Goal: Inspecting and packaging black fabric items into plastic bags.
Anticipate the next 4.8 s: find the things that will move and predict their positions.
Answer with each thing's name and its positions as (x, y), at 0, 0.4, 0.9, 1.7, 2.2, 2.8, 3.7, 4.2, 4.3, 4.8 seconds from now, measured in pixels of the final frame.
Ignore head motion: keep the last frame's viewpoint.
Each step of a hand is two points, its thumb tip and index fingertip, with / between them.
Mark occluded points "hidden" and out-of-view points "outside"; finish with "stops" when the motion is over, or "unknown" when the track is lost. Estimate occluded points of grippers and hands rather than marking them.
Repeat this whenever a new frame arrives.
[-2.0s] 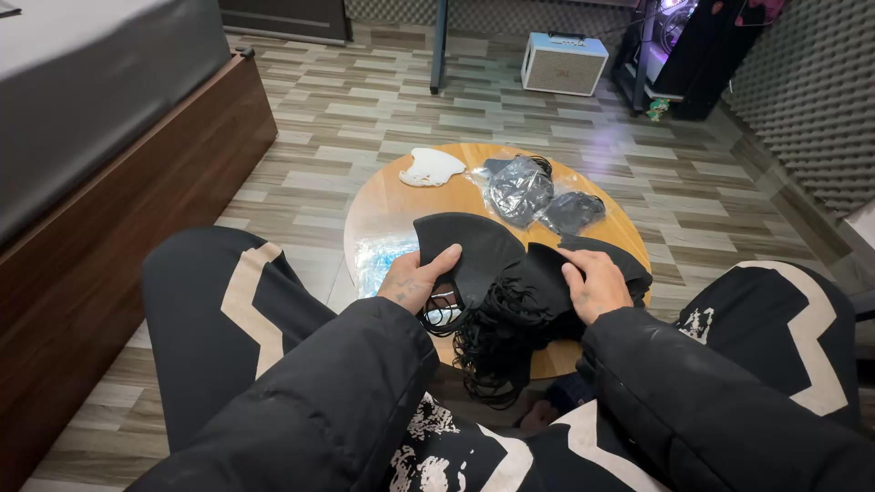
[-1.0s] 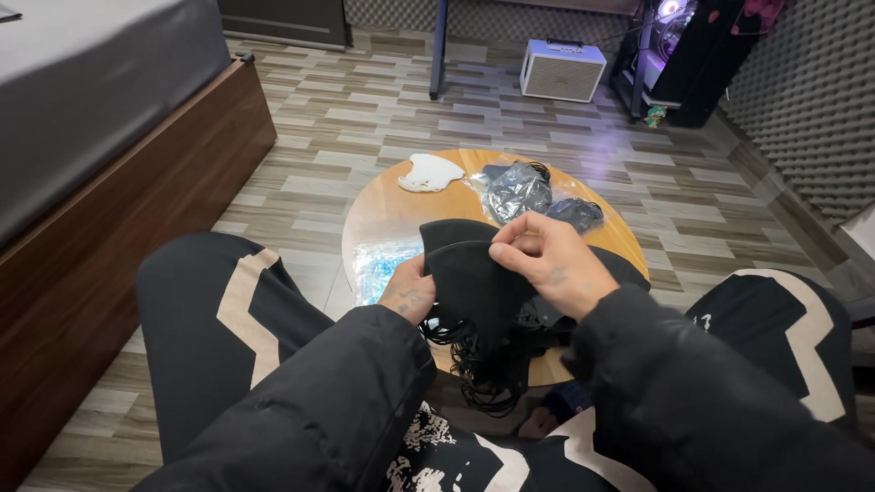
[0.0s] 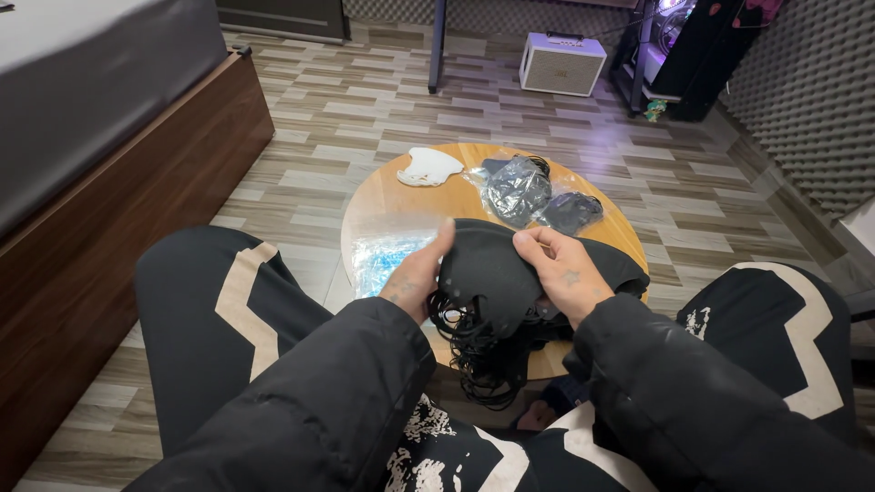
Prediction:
stack of black fabric masks: (484, 271) (486, 277) (484, 277) (453, 253) (456, 257) (453, 243) (470, 255) (483, 270) (483, 273) (484, 278)
black fabric mask: hidden hidden hidden (533, 281) (533, 281) (560, 280) (486, 277) (486, 278) hidden hidden
left hand: (455, 217)/(463, 238) (446, 220)/(464, 215) (450, 220)/(468, 216) (445, 255)/(438, 259) (454, 259)/(444, 261) (449, 246)/(445, 252) (482, 238)/(473, 254) (478, 250)/(475, 256) (470, 232)/(468, 240) (448, 225)/(457, 222)
right hand: (516, 237)/(510, 245) (515, 243)/(503, 261) (511, 241)/(500, 263) (551, 270)/(565, 259) (552, 289)/(575, 268) (579, 257)/(577, 245) (507, 249)/(516, 245) (504, 244)/(502, 245) (506, 241)/(503, 244) (511, 249)/(499, 257)

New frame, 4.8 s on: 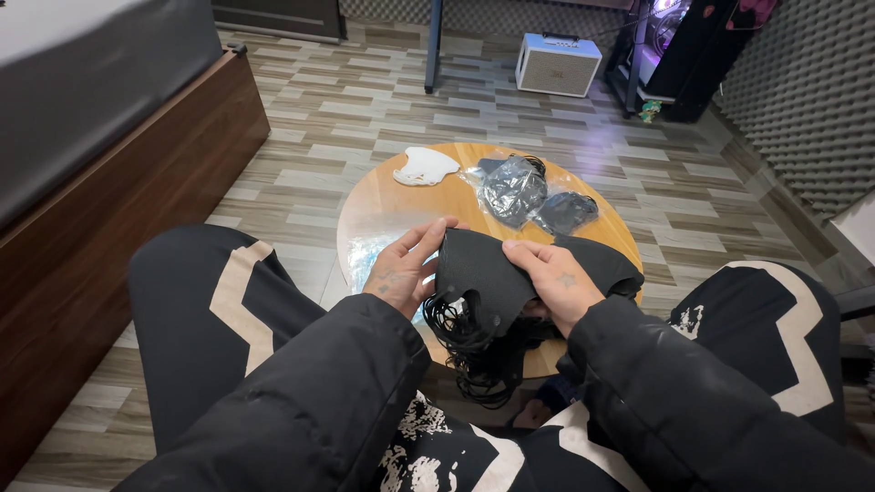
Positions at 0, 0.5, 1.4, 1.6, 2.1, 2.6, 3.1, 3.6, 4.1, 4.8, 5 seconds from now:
stack of black fabric masks: (480, 276) (492, 261) (459, 243) (460, 244) (460, 244) (455, 243) (450, 232) (470, 253) (482, 268) (480, 278) (481, 277)
black fabric mask: hidden hidden (528, 276) (528, 276) (536, 278) (574, 263) (477, 270) (482, 261) (485, 273) hidden hidden
left hand: (444, 224)/(453, 221) (484, 243)/(485, 254) (458, 246)/(450, 253) (457, 246)/(448, 252) (456, 246)/(448, 253) (451, 244)/(445, 251) (465, 252)/(458, 259) (483, 251)/(480, 273) (474, 246)/(475, 261) (442, 218)/(459, 222) (433, 212)/(457, 218)
right hand: (507, 248)/(495, 256) (510, 223)/(500, 232) (524, 299)/(550, 261) (524, 296)/(556, 259) (549, 277)/(566, 257) (603, 245)/(601, 239) (504, 247)/(508, 240) (507, 241)/(519, 237) (498, 238)/(499, 247) (501, 246)/(493, 261) (501, 245)/(493, 259)

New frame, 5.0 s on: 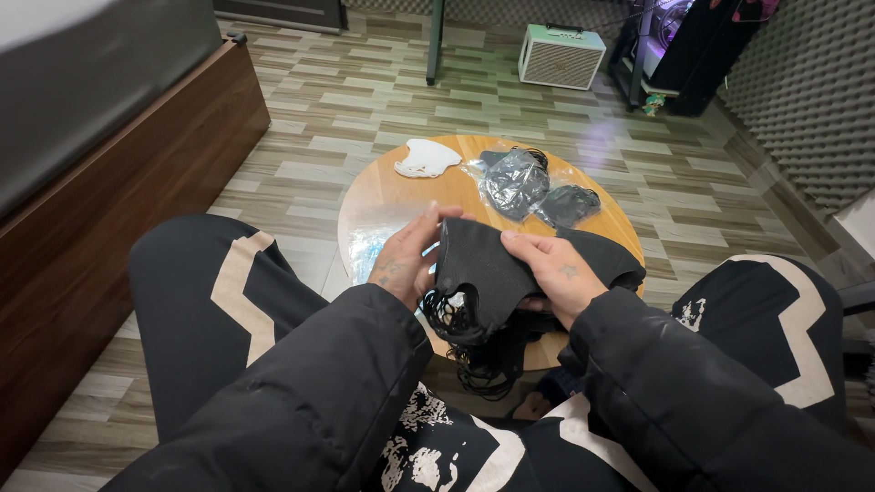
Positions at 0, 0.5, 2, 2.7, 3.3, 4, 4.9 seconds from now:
stack of black fabric masks: (483, 271) (486, 254) (467, 246) (460, 238) (461, 232) (481, 259) (486, 274)
black fabric mask: hidden hidden (540, 274) (573, 266) (482, 260) (489, 262) hidden
left hand: (435, 205)/(459, 211) (473, 252)/(468, 262) (460, 243)/(455, 249) (453, 234)/(448, 244) (473, 242)/(471, 253) (484, 235)/(486, 250) (451, 217)/(461, 217)
right hand: (503, 239)/(495, 253) (524, 220)/(518, 238) (560, 275)/(567, 263) (586, 241)/(588, 231) (504, 238)/(516, 230) (510, 234)/(523, 227) (504, 242)/(495, 254)

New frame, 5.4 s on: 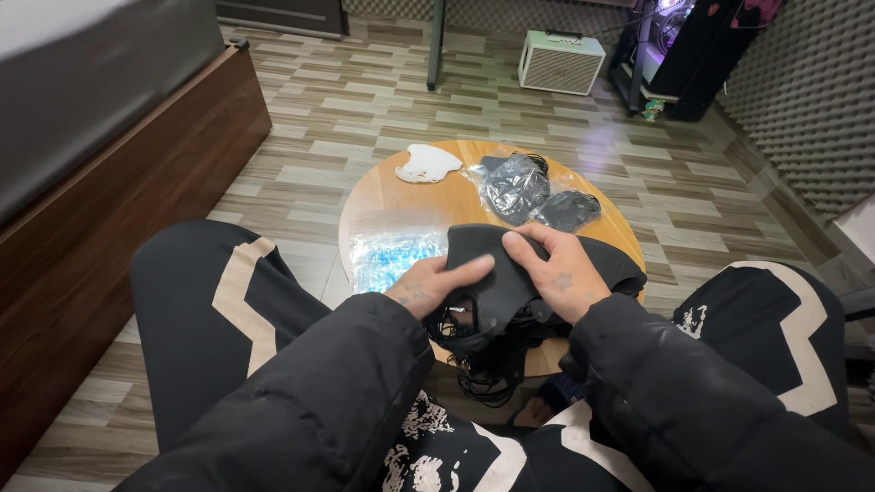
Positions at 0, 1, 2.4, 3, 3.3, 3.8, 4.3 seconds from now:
stack of black fabric masks: (492, 269) (457, 248) (469, 257) (487, 267) (490, 267) (482, 275) (491, 263)
black fabric mask: hidden (532, 276) (483, 265) (492, 271) hidden hidden hidden
left hand: (493, 265)/(487, 266) (454, 246)/(442, 248) (486, 263)/(478, 267) (480, 252)/(482, 262) (460, 220)/(460, 235) (450, 217)/(459, 215) (480, 253)/(470, 242)
right hand: (500, 235)/(496, 238) (533, 297)/(562, 265) (504, 246)/(513, 242) (502, 243)/(508, 233) (504, 240)/(502, 247) (494, 244)/(488, 257) (512, 230)/(517, 224)

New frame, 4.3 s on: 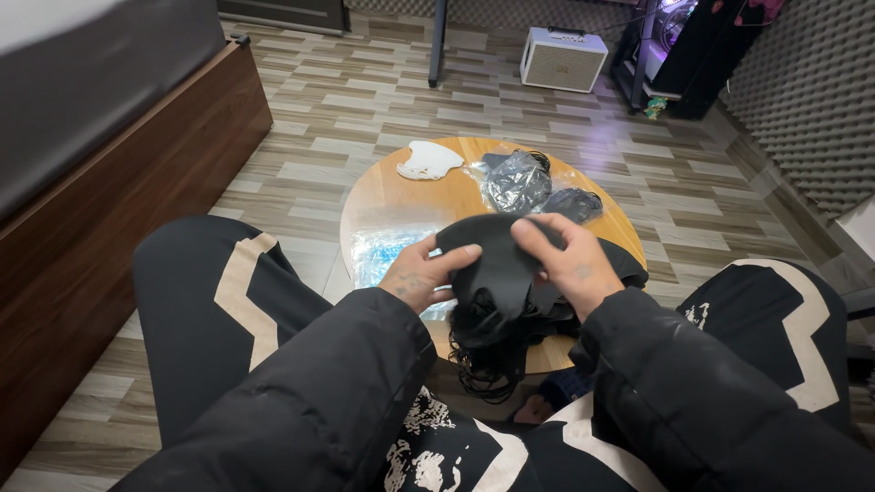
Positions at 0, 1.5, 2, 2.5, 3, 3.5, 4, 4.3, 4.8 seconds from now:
stack of black fabric masks: (492, 260) (547, 248) (541, 242) (528, 256) (530, 255) (581, 179) (534, 234) (531, 226) (547, 231)
clear plastic bag with blue print: (387, 257) (387, 257) (414, 201) (477, 217) (466, 235) (487, 229) (506, 233) (515, 224) (537, 221)
left hand: (481, 250)/(472, 239) (374, 271)/(344, 268) (395, 209)/(376, 199) (446, 226)/(442, 205) (455, 204)/(449, 204) (490, 213)/(483, 200) (511, 210)/(503, 193) (520, 203)/(515, 190) (465, 182)/(453, 177)
right hand: (514, 227)/(518, 221) (549, 235)/(555, 247) (550, 235)/(553, 244) (539, 247)/(535, 250) (531, 248)/(532, 247) (584, 177)/(590, 173) (536, 227)/(532, 219) (559, 213)/(546, 215) (583, 222)/(572, 232)

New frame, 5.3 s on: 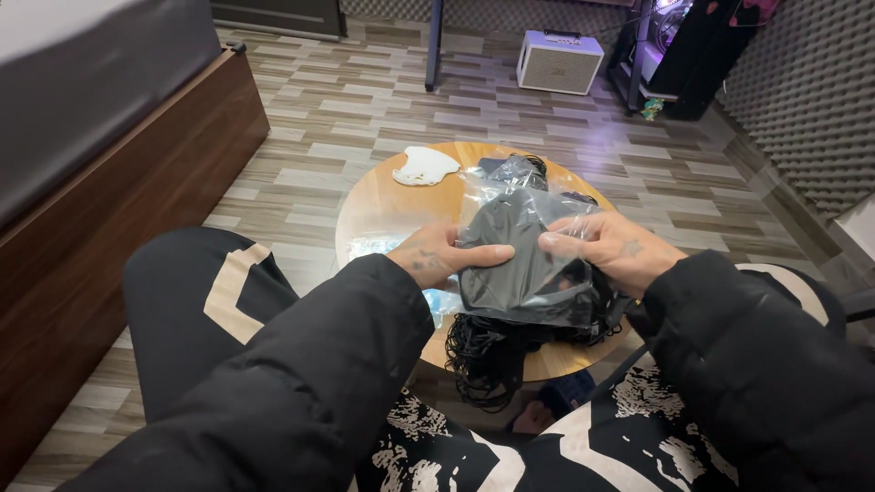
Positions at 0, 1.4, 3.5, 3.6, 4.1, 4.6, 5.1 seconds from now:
stack of black fabric masks: (520, 256) (539, 218) hidden hidden hidden hidden hidden
clear plastic bag with blue print: (522, 249) (532, 208) hidden hidden hidden hidden hidden
left hand: (516, 255)/(504, 251) (499, 211)/(492, 213) (410, 209)/(406, 211) (410, 210)/(407, 212) (411, 212)/(408, 214) (416, 221)/(412, 222) (421, 243)/(405, 262)
right hand: (539, 244)/(532, 248) (580, 238)/(577, 239) outside outside unknown

